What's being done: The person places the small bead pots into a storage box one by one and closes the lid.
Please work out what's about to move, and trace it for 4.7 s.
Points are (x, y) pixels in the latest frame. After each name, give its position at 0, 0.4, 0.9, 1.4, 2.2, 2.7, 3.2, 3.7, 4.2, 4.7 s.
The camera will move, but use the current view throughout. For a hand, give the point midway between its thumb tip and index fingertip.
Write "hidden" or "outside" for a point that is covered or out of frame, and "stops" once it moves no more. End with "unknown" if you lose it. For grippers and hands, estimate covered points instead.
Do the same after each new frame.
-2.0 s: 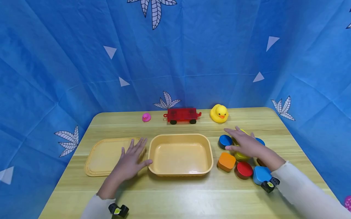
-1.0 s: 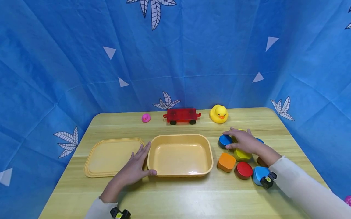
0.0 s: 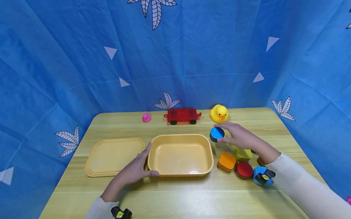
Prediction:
blue round bead pot: (217, 134) (206, 135) (187, 141) (169, 145) (162, 148) stops
right hand: (216, 133) (206, 133) (186, 139) (169, 144) (162, 148) (165, 146) (174, 145) (187, 144) (204, 144) (221, 149)

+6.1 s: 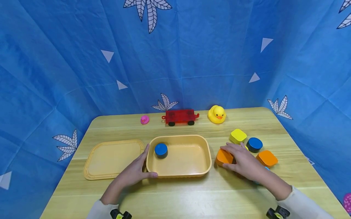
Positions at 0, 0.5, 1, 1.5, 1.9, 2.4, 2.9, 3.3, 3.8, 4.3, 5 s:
orange square bead pot: (224, 158) (220, 147) (206, 144) (190, 145) (180, 147) (175, 150) stops
right hand: (222, 155) (218, 146) (204, 142) (190, 144) (179, 146) (174, 148) (174, 149) (175, 147) (181, 145) (196, 141) (223, 133)

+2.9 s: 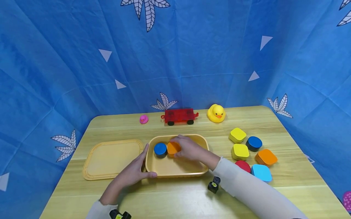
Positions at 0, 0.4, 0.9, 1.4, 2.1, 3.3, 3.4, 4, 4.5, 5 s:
yellow square bead pot: (237, 136) (237, 136) (237, 136) (237, 136) (237, 136) (237, 135) (237, 135) (235, 133) (225, 131) (211, 134)
right hand: (173, 148) (174, 147) (180, 145) (195, 140) (223, 132) (236, 133) (236, 133) (233, 130) (222, 130) (209, 133)

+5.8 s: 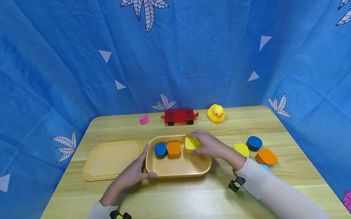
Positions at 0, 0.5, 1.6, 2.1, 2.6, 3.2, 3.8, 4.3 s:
right hand: (190, 143) (188, 147) (193, 143) (204, 140) (219, 140) (236, 145) (240, 149) (240, 150)

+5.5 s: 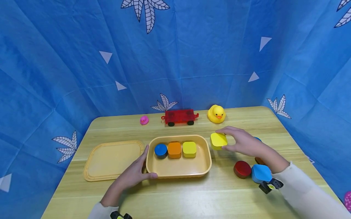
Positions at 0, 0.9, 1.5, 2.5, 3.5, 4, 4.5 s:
yellow square bead pot: (219, 141) (201, 143) (200, 145) (200, 146) (197, 149) stops
right hand: (219, 140) (202, 141) (202, 143) (201, 144) (198, 147) stops

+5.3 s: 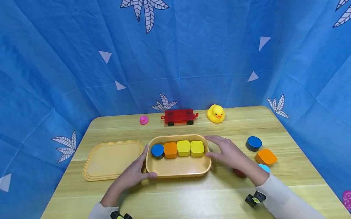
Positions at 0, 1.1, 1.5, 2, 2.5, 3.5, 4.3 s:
red round bead pot: (239, 173) (239, 173) (241, 168) (241, 168) (231, 161) (192, 154) (166, 161)
right hand: (206, 145) (234, 163) (237, 168) (237, 168) (229, 160) (191, 153) (164, 162)

